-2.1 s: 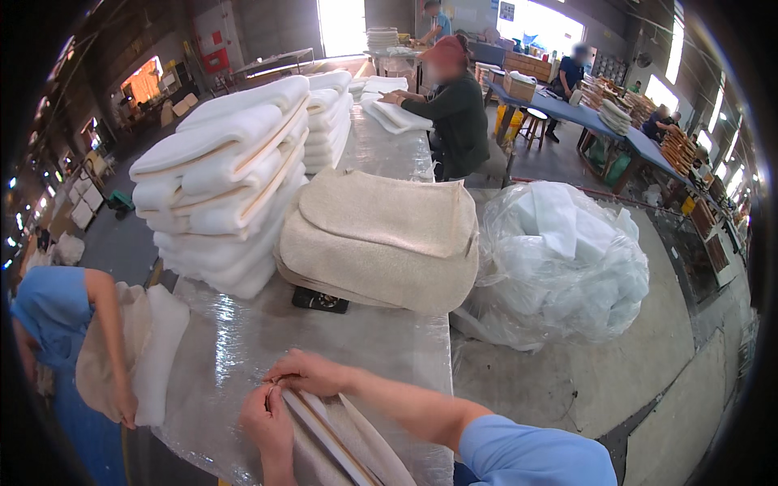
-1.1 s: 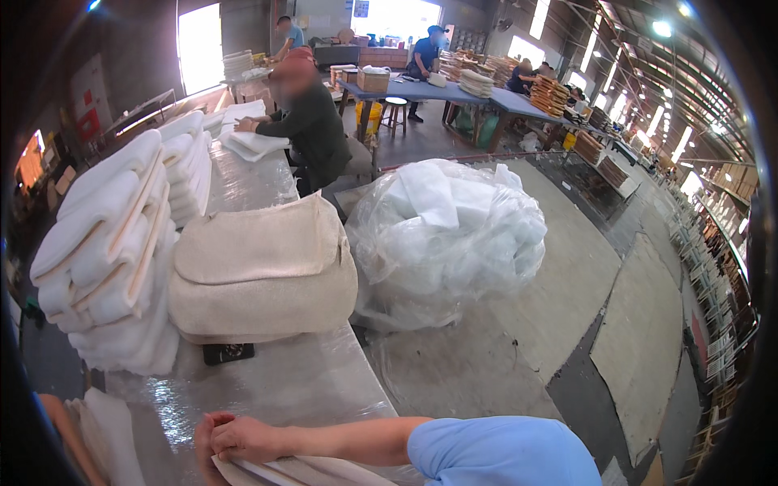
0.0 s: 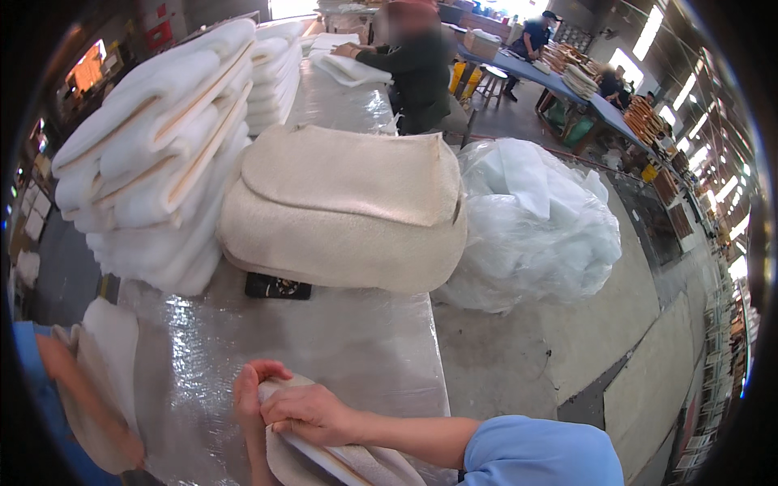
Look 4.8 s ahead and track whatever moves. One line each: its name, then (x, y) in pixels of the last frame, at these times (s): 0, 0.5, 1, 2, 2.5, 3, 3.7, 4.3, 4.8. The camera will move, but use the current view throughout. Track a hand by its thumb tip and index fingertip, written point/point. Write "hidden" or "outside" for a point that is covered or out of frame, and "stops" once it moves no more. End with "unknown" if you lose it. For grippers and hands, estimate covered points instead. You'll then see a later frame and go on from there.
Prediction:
beige fabric-covered foam cushion: (338, 464) (329, 456) (336, 443) (344, 456) (341, 443) (350, 436) (353, 439) (350, 445) (360, 425)
left hand: (242, 361)/(278, 375) (229, 364)/(267, 353) (226, 344)/(248, 323) (240, 365)/(269, 347) (250, 327)/(270, 322) (260, 360)/(282, 340) (291, 385)/(288, 386) (254, 377)/(273, 368) (301, 345)/(332, 350)
right hand: (275, 428)/(277, 422) (269, 391)/(263, 391) (233, 333)/(222, 312) (246, 368)/(229, 336) (234, 326)/(222, 309) (291, 320)/(272, 304) (307, 367)/(305, 364) (302, 381)/(300, 383) (330, 394)/(326, 403)

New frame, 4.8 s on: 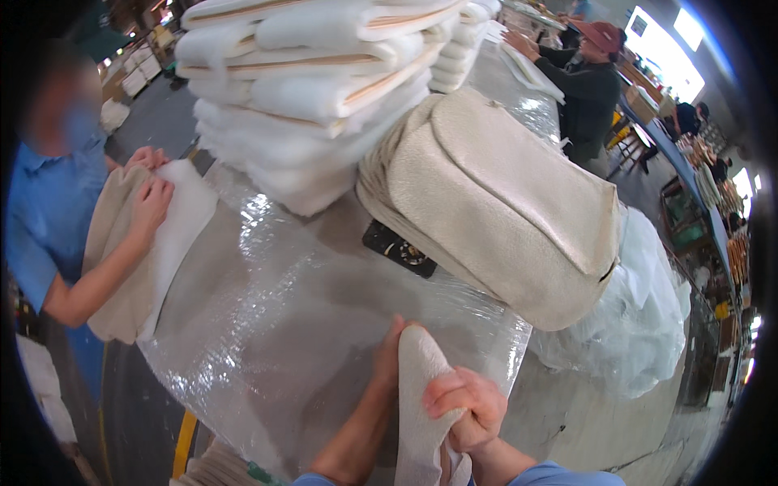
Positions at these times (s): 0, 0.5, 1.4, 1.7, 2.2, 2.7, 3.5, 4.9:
beige fabric-covered foam cushion: (425, 431) (431, 430) (404, 437) (407, 417) (464, 368) (458, 369) (456, 426) (445, 436)
left hand: (392, 317)/(422, 338) (411, 335)/(435, 361) (466, 323)/(460, 305) (472, 338)/(466, 325) (473, 342)/(465, 330) (470, 342)/(459, 333) (406, 318)/(442, 320) (395, 278)/(389, 245)
right hand: (443, 402)/(431, 408) (434, 419)/(425, 424) (383, 404)/(379, 400) (399, 408)/(400, 404) (397, 408)/(398, 406) (395, 418)/(393, 413) (431, 335)/(395, 299) (466, 313)/(423, 246)

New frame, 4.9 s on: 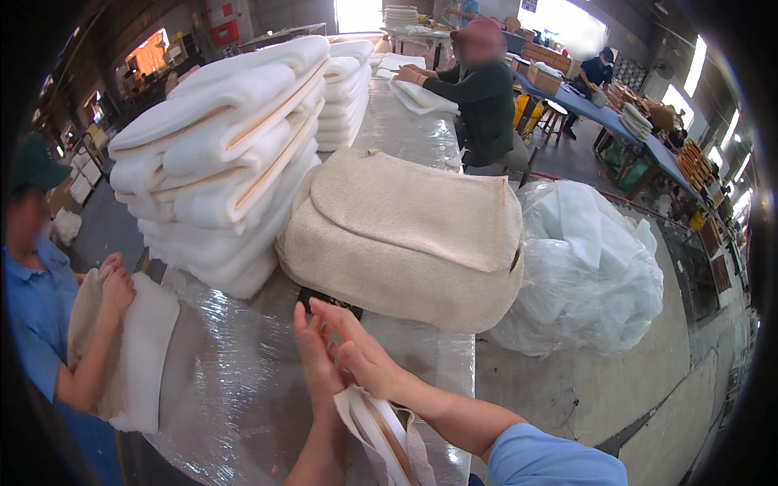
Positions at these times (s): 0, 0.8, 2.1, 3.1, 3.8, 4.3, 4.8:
beige fabric-covered foam cushion: (389, 447) (387, 461) (386, 446) (370, 442) (363, 444) (366, 442) (377, 451)
left hand: (304, 333)/(304, 307) (332, 401)/(332, 380) (312, 382)/(325, 378) (337, 347)/(358, 357) (328, 369)/(340, 378) (292, 324)/(312, 310) (302, 324)/(317, 304)
right hand: (349, 346)/(318, 303) (347, 381)/(341, 375) (358, 397)/(349, 390) (343, 412)/(340, 410) (337, 419)/(335, 418) (330, 283)/(308, 291) (346, 339)/(315, 303)

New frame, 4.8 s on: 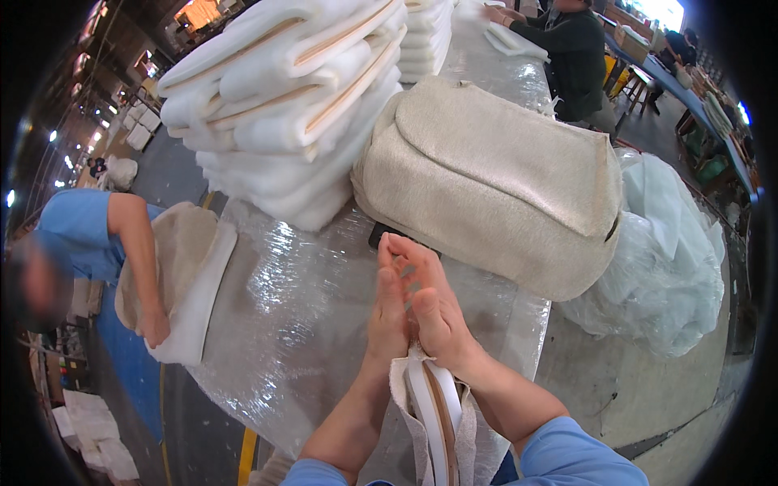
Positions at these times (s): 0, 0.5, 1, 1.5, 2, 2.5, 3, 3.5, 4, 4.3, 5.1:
beige fabric-covered foam cushion: (434, 423) (434, 406) (433, 412) (434, 408) (427, 413) (419, 407) (420, 408) (420, 406) (420, 404) stops
left hand: (377, 266)/(394, 243) (417, 374)/(394, 313) (402, 348)/(403, 335) (381, 340)/(382, 348) (468, 289)/(470, 273) (405, 269)/(428, 283) (385, 313)/(405, 325) (398, 298)/(420, 290) (375, 308)/(416, 303) (384, 305)/(418, 310) (402, 307)/(425, 320)
right hand: (430, 292)/(396, 243) (430, 349)/(418, 296) (418, 343)/(417, 338) (415, 350)/(405, 338) (404, 360)/(402, 356) (392, 364)/(393, 359) (391, 367)/(392, 363) (392, 362)/(394, 357) (394, 364)/(394, 359) (396, 366)/(396, 359) (406, 366)/(407, 361)

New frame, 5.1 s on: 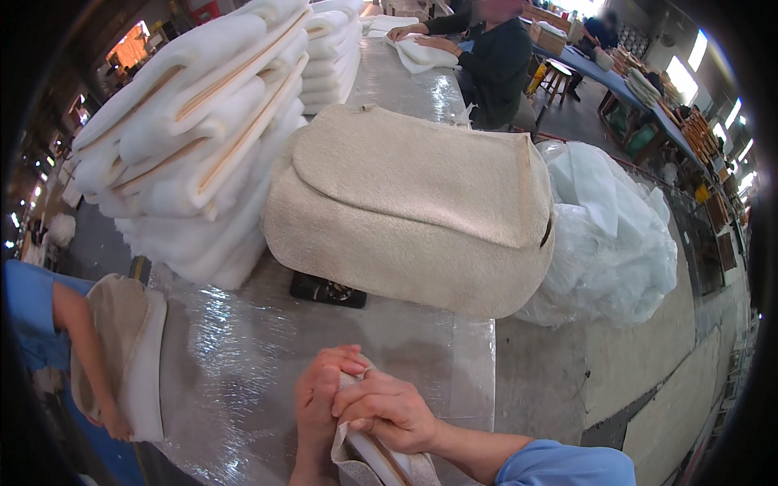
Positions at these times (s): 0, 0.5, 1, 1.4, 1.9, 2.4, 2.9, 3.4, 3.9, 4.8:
beige fabric-covered foam cushion: (381, 457) (384, 458) (388, 446) (387, 451) (396, 456) (387, 444) outside outside (424, 468) (408, 465)
left hand: (329, 365)/(358, 372) (303, 360)/(347, 349) (289, 330)/(307, 286) (275, 342)/(298, 301) (354, 410)/(355, 401) (336, 351)/(344, 341) unknown
right hand: (349, 424)/(349, 419) (357, 418)/(356, 417) (350, 302)/(310, 267) (389, 353)/(336, 300) (363, 401)/(368, 394) (386, 317)/(370, 320) (462, 393)/(414, 388) outside outside/(453, 455) (359, 415)/(350, 414)

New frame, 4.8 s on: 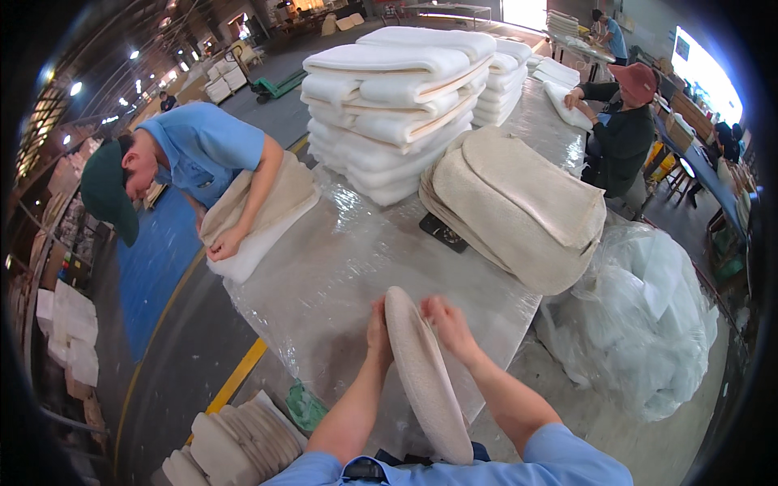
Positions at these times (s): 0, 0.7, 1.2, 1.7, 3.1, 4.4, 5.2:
beige fabric-covered foam cushion: (425, 374) (410, 361) (415, 365) (388, 369) (404, 430) (407, 430) (426, 420)
left hand: (370, 300)/(396, 294) (384, 279)/(404, 285) (382, 270)/(404, 264) (333, 285)/(347, 290) (402, 380)/(396, 380) (395, 384)/(387, 382) (374, 433)/(387, 420)
right hand: (429, 298)/(419, 304) (426, 234)/(405, 239) (425, 255)/(402, 257) (434, 350)/(428, 346) (436, 395)/(436, 392) (443, 380)/(447, 381) (477, 430)/(474, 423)

